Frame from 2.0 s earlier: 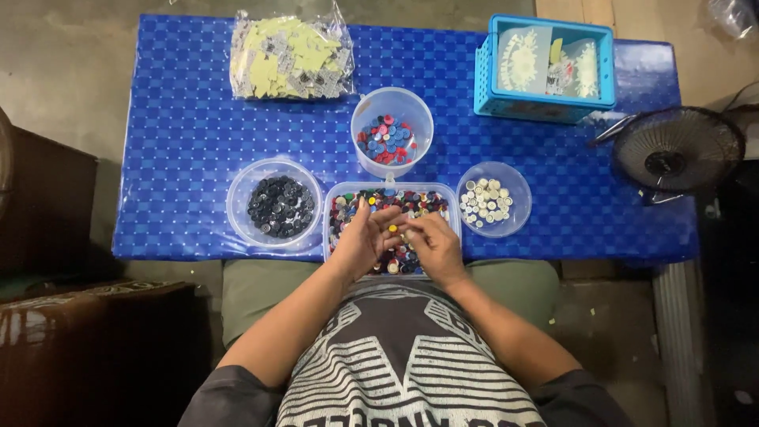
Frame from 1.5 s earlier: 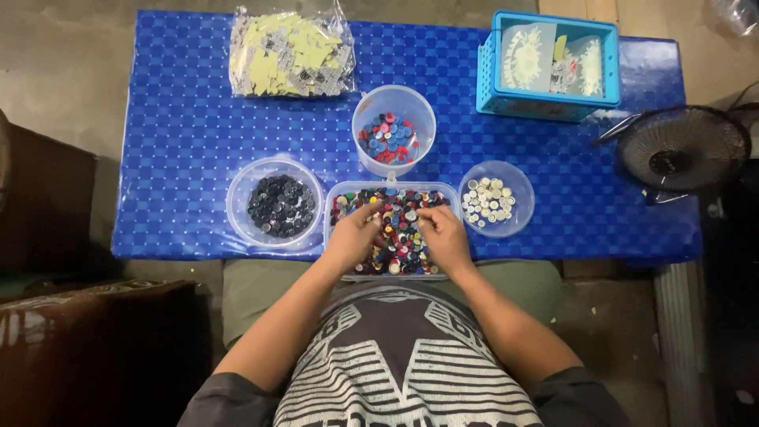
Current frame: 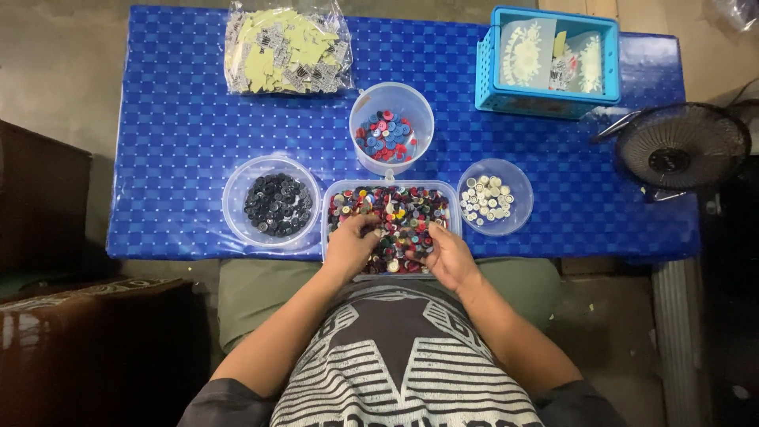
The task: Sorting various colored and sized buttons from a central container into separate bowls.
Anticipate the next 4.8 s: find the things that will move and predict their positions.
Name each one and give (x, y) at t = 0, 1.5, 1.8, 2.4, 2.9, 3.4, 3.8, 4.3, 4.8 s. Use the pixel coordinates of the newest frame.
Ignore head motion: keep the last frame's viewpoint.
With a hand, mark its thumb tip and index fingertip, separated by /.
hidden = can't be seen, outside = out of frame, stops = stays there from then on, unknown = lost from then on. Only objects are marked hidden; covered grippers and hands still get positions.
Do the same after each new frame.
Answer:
left hand: (377, 234)/(378, 221) (371, 207)/(404, 216) (363, 206)/(404, 215) (362, 208)/(408, 220) (362, 204)/(399, 211) (360, 210)/(399, 215) (357, 208)/(403, 215) (397, 224)/(403, 228) (404, 239)/(400, 236)
right hand: (427, 224)/(416, 220) (434, 221)/(417, 220) (400, 241)/(398, 240) (397, 234)/(399, 239) (350, 204)/(339, 191) (387, 237)/(401, 232) (409, 231)/(405, 230) (411, 231)/(409, 222) (408, 237)/(406, 230)

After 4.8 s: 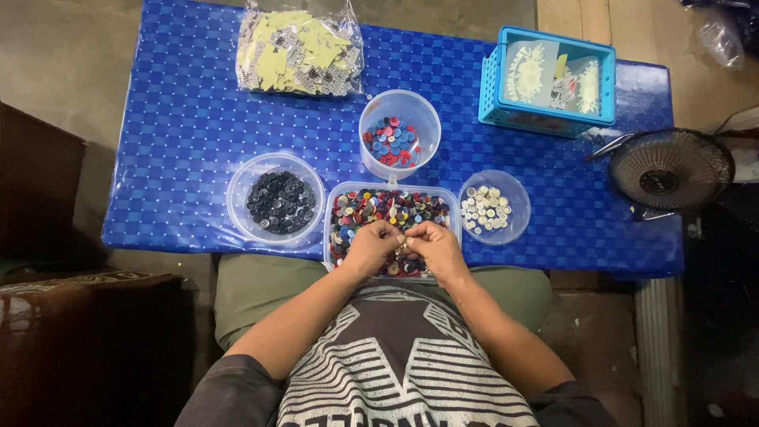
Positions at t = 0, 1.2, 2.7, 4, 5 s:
left hand: (404, 241)/(400, 238) (359, 207)/(391, 217) (376, 242)/(356, 232) (390, 225)/(380, 217) (373, 208)/(404, 222)
right hand: (408, 240)/(406, 232) (387, 233)/(390, 234) (421, 250)/(435, 238) (428, 230)/(418, 221) (426, 232)/(421, 220)

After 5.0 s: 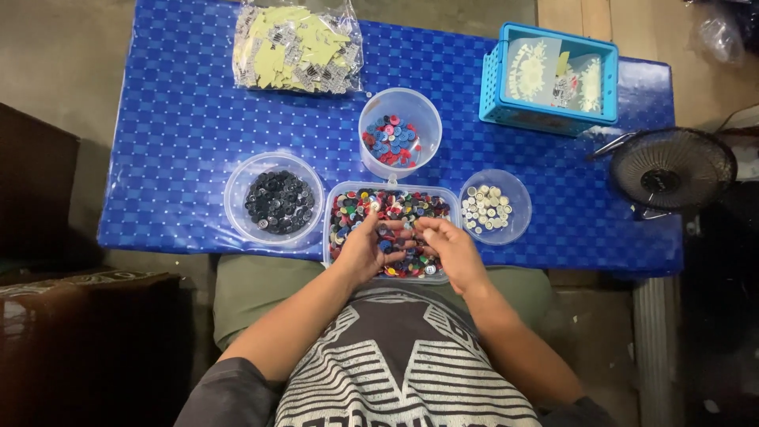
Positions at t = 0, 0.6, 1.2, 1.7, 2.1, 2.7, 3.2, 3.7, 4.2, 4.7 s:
left hand: (372, 208)/(403, 222) (375, 216)/(403, 231) (367, 206)/(403, 224) (358, 207)/(394, 223) (358, 210)/(395, 224) (360, 208)/(397, 219) (361, 211)/(397, 226) (376, 212)/(389, 222) (355, 208)/(394, 216) (344, 207)/(388, 216)
right hand: (426, 232)/(420, 220) (391, 241)/(394, 247) (423, 228)/(422, 225) (426, 231)/(427, 232) (428, 218)/(425, 214) (397, 233)/(391, 221) (394, 236)/(403, 233) (366, 219)/(377, 217) (371, 241)/(375, 236) (392, 247)/(387, 242)

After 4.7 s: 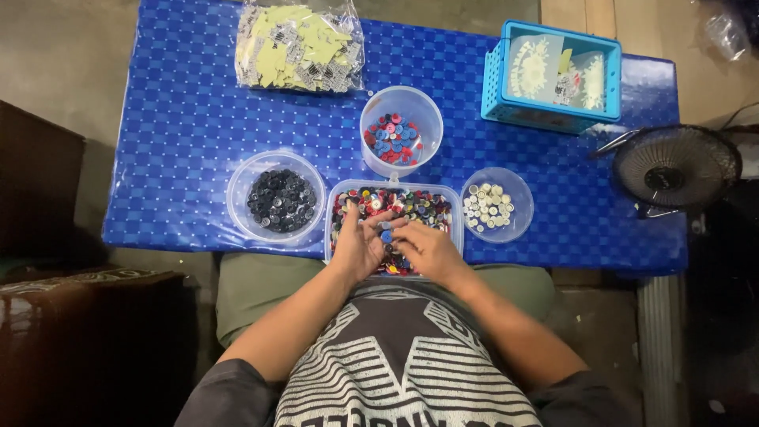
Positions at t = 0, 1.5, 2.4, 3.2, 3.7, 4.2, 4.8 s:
right hand: (394, 245)/(389, 240) (389, 229)/(389, 223) (422, 212)/(421, 212) (406, 222)/(405, 219) (377, 198)/(365, 175) (385, 241)/(396, 239) (389, 233)/(390, 235)

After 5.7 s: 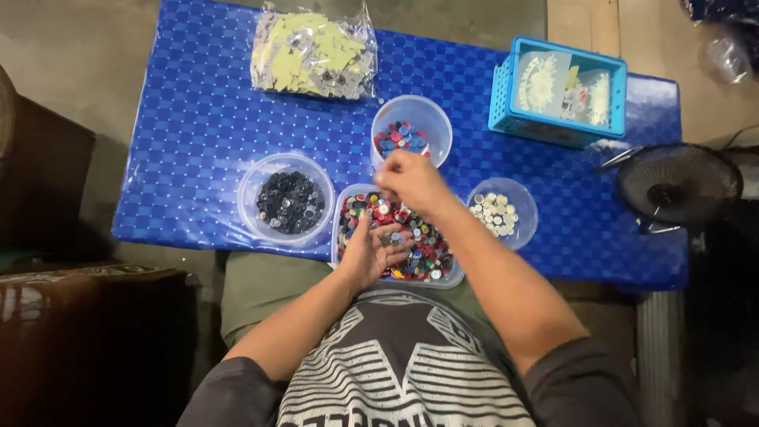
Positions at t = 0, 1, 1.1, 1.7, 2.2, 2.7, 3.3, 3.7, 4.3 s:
left hand: (362, 214)/(400, 224) (377, 211)/(407, 220) (387, 213)/(405, 215) (383, 219)/(369, 209) (389, 224)/(387, 224) (398, 212)/(397, 192) (391, 228)/(392, 220) (367, 203)/(395, 203) (369, 207)/(402, 208)
right hand: (376, 180)/(379, 179) (428, 231)/(422, 225) (439, 235)/(434, 228) (422, 233)/(433, 216) (409, 249)/(403, 241) (412, 218)/(413, 200) (418, 241)/(414, 221) (426, 233)/(423, 221) (399, 242)/(404, 230)

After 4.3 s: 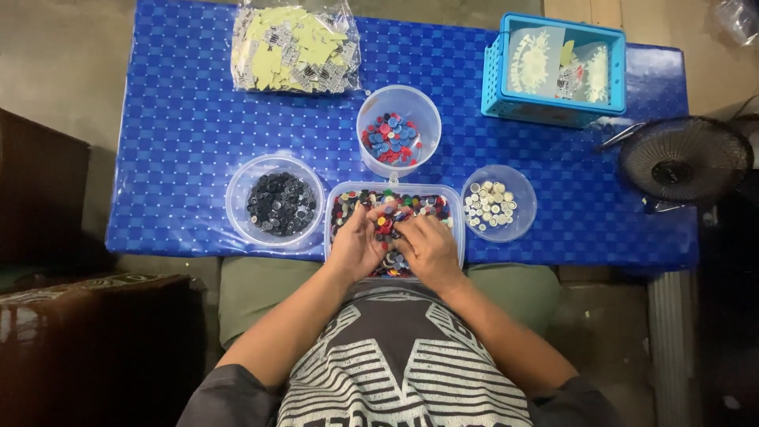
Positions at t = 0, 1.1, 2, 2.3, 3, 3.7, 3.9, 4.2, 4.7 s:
left hand: (360, 205)/(394, 204) (352, 206)/(397, 213) (349, 209)/(391, 214) (349, 209)/(391, 215) (353, 211)/(381, 216) (349, 205)/(394, 215) stops
right hand: (389, 240)/(395, 228) (424, 234)/(422, 236) (437, 225)/(434, 229) (426, 232)/(427, 232) (317, 193)/(312, 198) (397, 239)/(393, 232) (379, 246)/(383, 241) (382, 244)/(390, 242) (407, 208)/(405, 210)

